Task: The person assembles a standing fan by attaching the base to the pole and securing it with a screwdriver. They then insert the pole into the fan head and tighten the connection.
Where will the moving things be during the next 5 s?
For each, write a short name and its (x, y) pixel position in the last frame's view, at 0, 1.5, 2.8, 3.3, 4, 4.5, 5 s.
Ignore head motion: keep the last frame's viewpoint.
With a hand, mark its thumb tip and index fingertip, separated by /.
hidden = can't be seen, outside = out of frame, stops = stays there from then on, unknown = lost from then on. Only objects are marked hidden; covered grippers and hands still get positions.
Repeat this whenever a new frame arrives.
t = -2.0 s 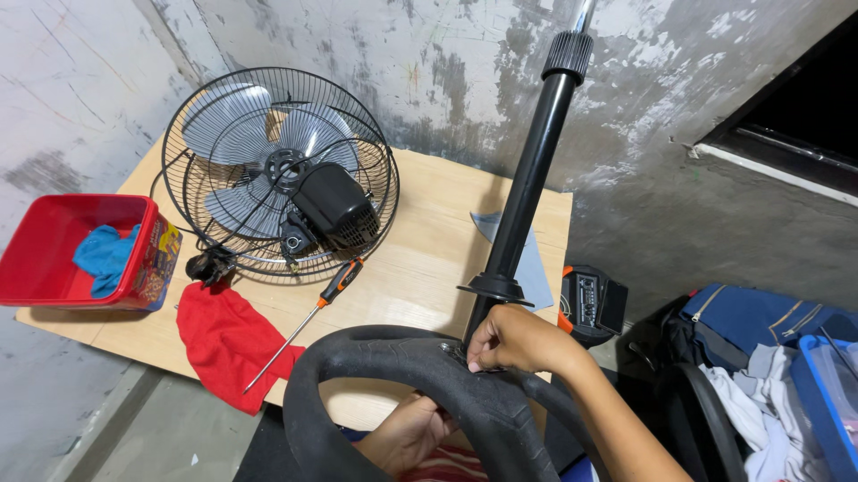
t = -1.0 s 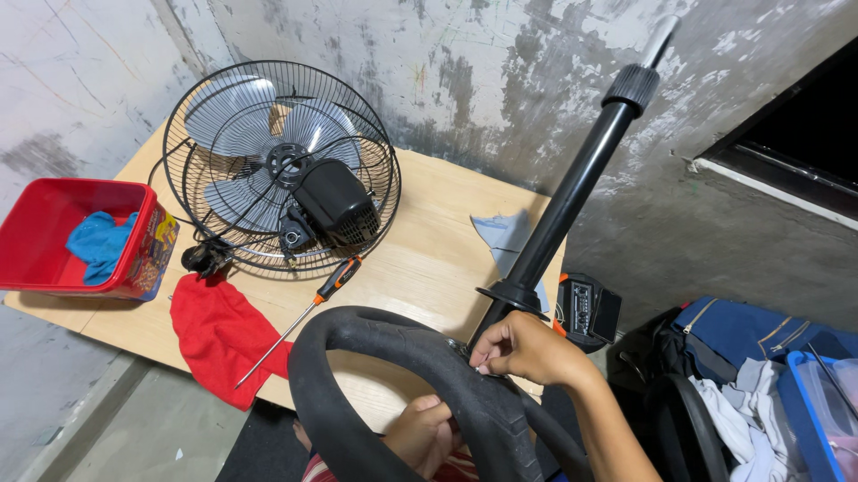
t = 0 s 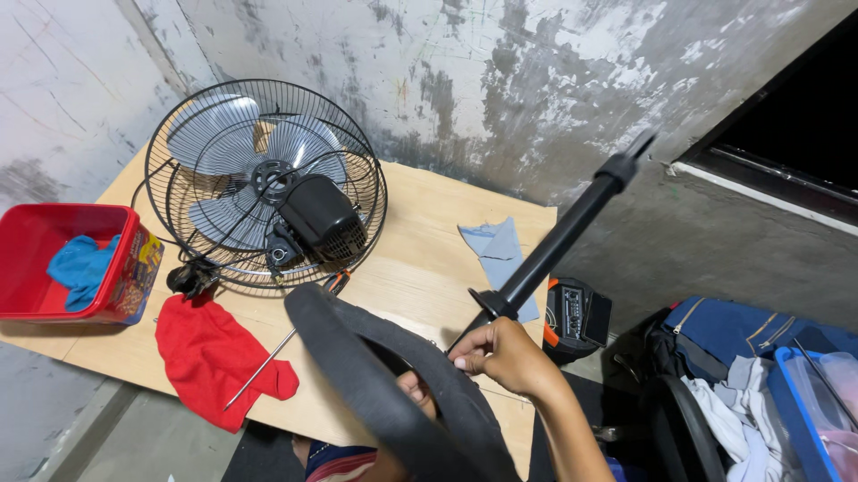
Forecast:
black fan stand (round base with pole): (440, 375) (447, 353) stops
left hand: (440, 382)/(440, 373) (434, 349)/(436, 335) (437, 369)/(438, 337) (434, 368)/(435, 331) (433, 363)/(435, 327) (438, 344)/(429, 316) (439, 342)/(435, 316)
right hand: (457, 363)/(452, 356) (456, 319)/(445, 329) (455, 324)/(444, 322) (453, 326)/(443, 328) (453, 321)/(445, 320) (459, 313)/(452, 311) (458, 307)/(451, 309)

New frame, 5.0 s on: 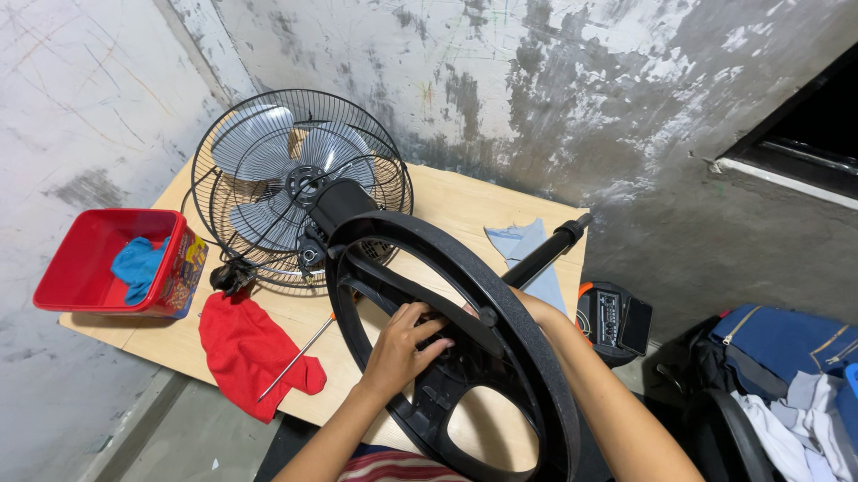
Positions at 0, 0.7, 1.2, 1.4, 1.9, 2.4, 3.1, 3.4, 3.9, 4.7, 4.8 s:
black fan stand (round base with pole): (463, 355) (455, 347) (456, 351) (457, 353) (452, 349) (442, 377) (445, 350) (445, 350) (450, 389) (451, 400) (448, 400)
left hand: (448, 345)/(445, 319) (418, 220)/(414, 203) (474, 245)/(459, 248) (470, 245)/(460, 247) (401, 264)/(404, 271) (313, 330)/(326, 336) (370, 377)/(344, 353) (387, 369)/(370, 351) (452, 327)/(464, 323) (466, 286)/(488, 289) (466, 288)/(485, 292)
right hand: (474, 309)/(468, 311) (473, 302)/(471, 306) (474, 301)/(468, 305) (469, 302)/(466, 312) (472, 308)/(471, 312) (453, 327)/(460, 326) (449, 354)/(455, 354) (452, 363)/(455, 359) (459, 368)/(452, 357) (458, 374)/(455, 372) (459, 375)/(454, 371)

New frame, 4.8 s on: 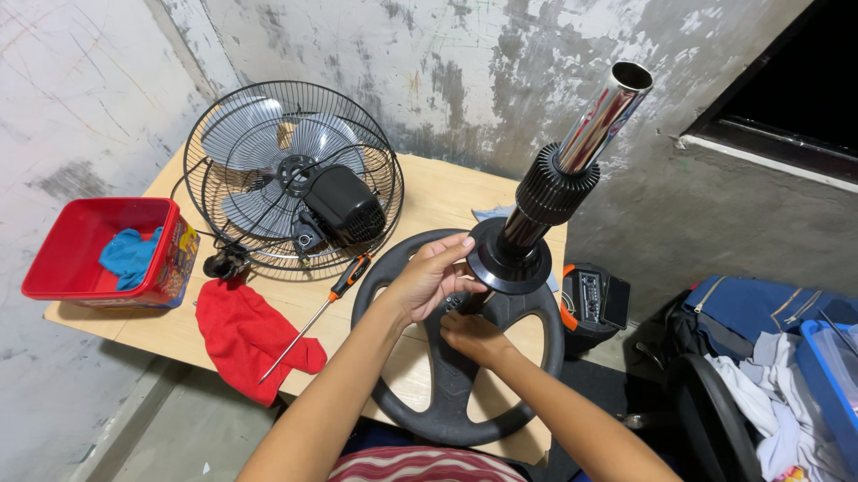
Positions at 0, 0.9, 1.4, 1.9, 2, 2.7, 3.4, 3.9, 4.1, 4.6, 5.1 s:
black fan stand (round base with pole): (452, 355) (466, 333) (474, 344) (476, 351) (475, 357) (480, 344) stops
left hand: (468, 239)/(485, 244) (452, 228)/(466, 220) (444, 321)/(449, 311) (455, 340)/(463, 323) (456, 341)/(463, 326) (453, 332)/(455, 327) (462, 330)/(458, 321) (463, 329)/(473, 327) (461, 330)/(474, 325) (463, 327)/(450, 320) (469, 329)/(467, 321)
right hand: (457, 339)/(453, 337) (505, 256)/(520, 225) (531, 162)/(505, 184) (545, 105)/(521, 142) (549, 102)/(524, 138) (532, 101)/(511, 120) (527, 92)/(505, 116) stops

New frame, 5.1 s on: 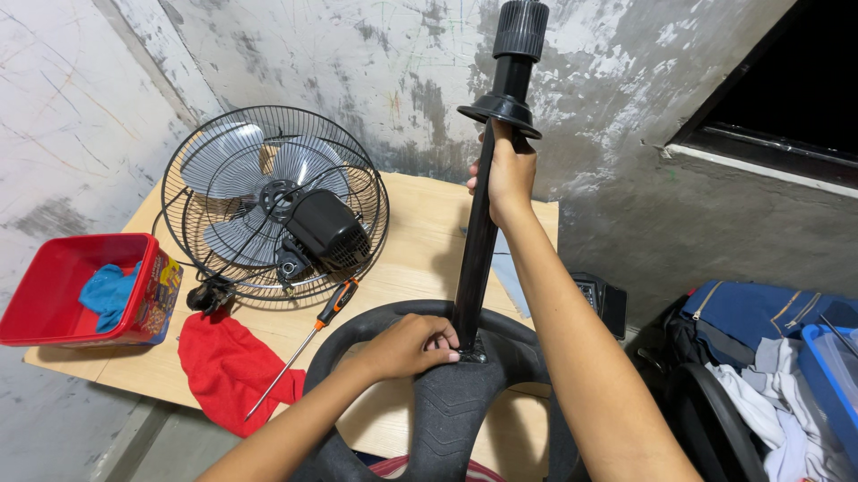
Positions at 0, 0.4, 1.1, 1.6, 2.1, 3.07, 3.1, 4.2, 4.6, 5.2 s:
left hand: (453, 357)/(451, 349) (447, 357)/(433, 351) (450, 356)/(439, 350) (449, 350)/(441, 344) (444, 354)/(445, 351) (445, 351)/(438, 342) (444, 352)/(436, 343) (451, 350)/(448, 343) (448, 351)/(435, 342) (446, 349)/(450, 338)
right hand: (498, 118)/(481, 142) (496, 116)/(480, 141) (493, 113)/(477, 139) (490, 112)/(475, 138) (490, 113)/(475, 136) (489, 113)/(476, 137) (487, 113)/(474, 136) (460, 111)/(456, 138) stops

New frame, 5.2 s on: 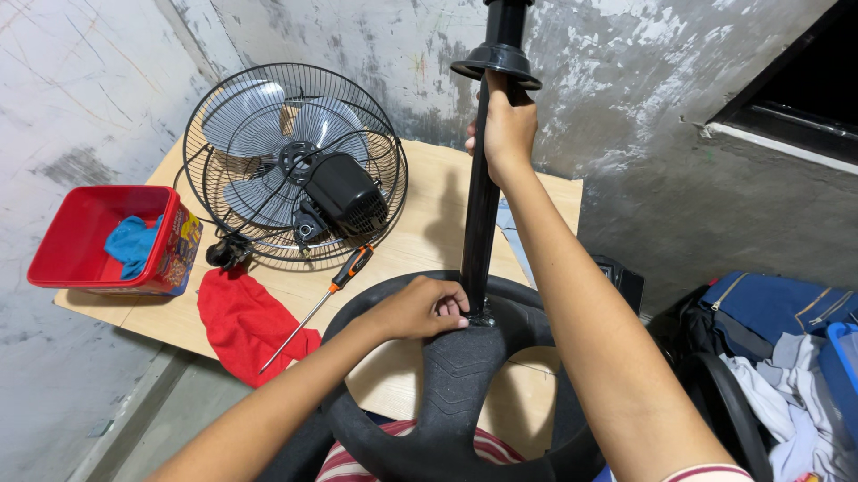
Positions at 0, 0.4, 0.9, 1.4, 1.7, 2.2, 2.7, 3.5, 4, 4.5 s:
black fan stand (round base with pole): (466, 345) (466, 344) (466, 343) (468, 345) (468, 346) (473, 345) (461, 324) (451, 297) (443, 269) (447, 273)
left hand: (456, 321)/(462, 310) (447, 317)/(463, 308) (457, 319)/(460, 305) (449, 326)/(450, 319) (447, 327)/(458, 318) (453, 327)/(467, 312) (441, 306)/(456, 276) (438, 268)/(449, 251) (428, 242)/(440, 238) (431, 236)/(440, 244)
right hand: (492, 67)/(484, 104) (498, 69)/(484, 100) (504, 73)/(489, 102) (503, 73)/(490, 104) (501, 72)/(488, 104) (504, 65)/(494, 105) (448, 162)/(473, 144) (463, 254)/(466, 268) (428, 233)/(436, 200) (429, 211)/(440, 192)

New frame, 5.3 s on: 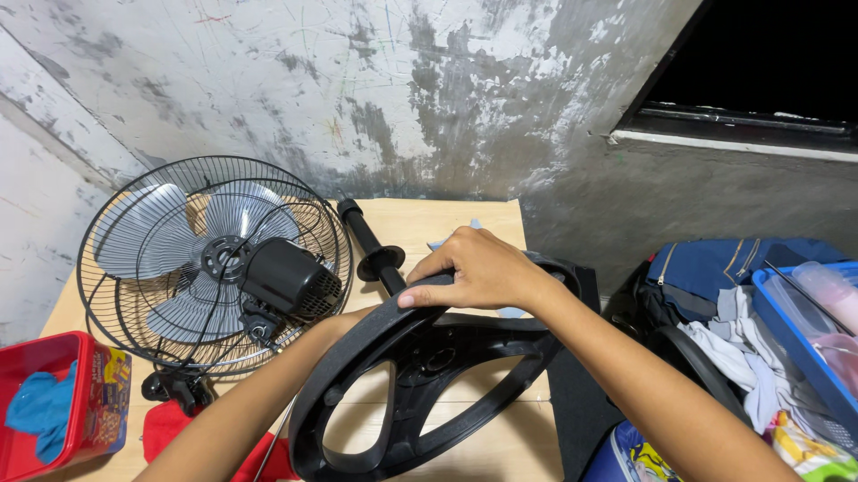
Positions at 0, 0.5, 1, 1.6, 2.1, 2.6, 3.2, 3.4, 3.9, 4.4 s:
black fan stand (round base with pole): (432, 355) (432, 357) (435, 372) (436, 348) stops
left hand: (425, 326)/(439, 333) (388, 323)/(401, 321) (390, 431)/(371, 411) (401, 359)/(392, 338) (386, 357)/(393, 335) (393, 322)/(402, 324) (398, 321)/(403, 321) (394, 324)/(401, 321) (398, 318)/(399, 313) (395, 323)/(399, 321)
right hand: (406, 304)/(416, 291) (401, 311)/(412, 293) (452, 300)/(460, 284) (426, 403)/(420, 347) stops

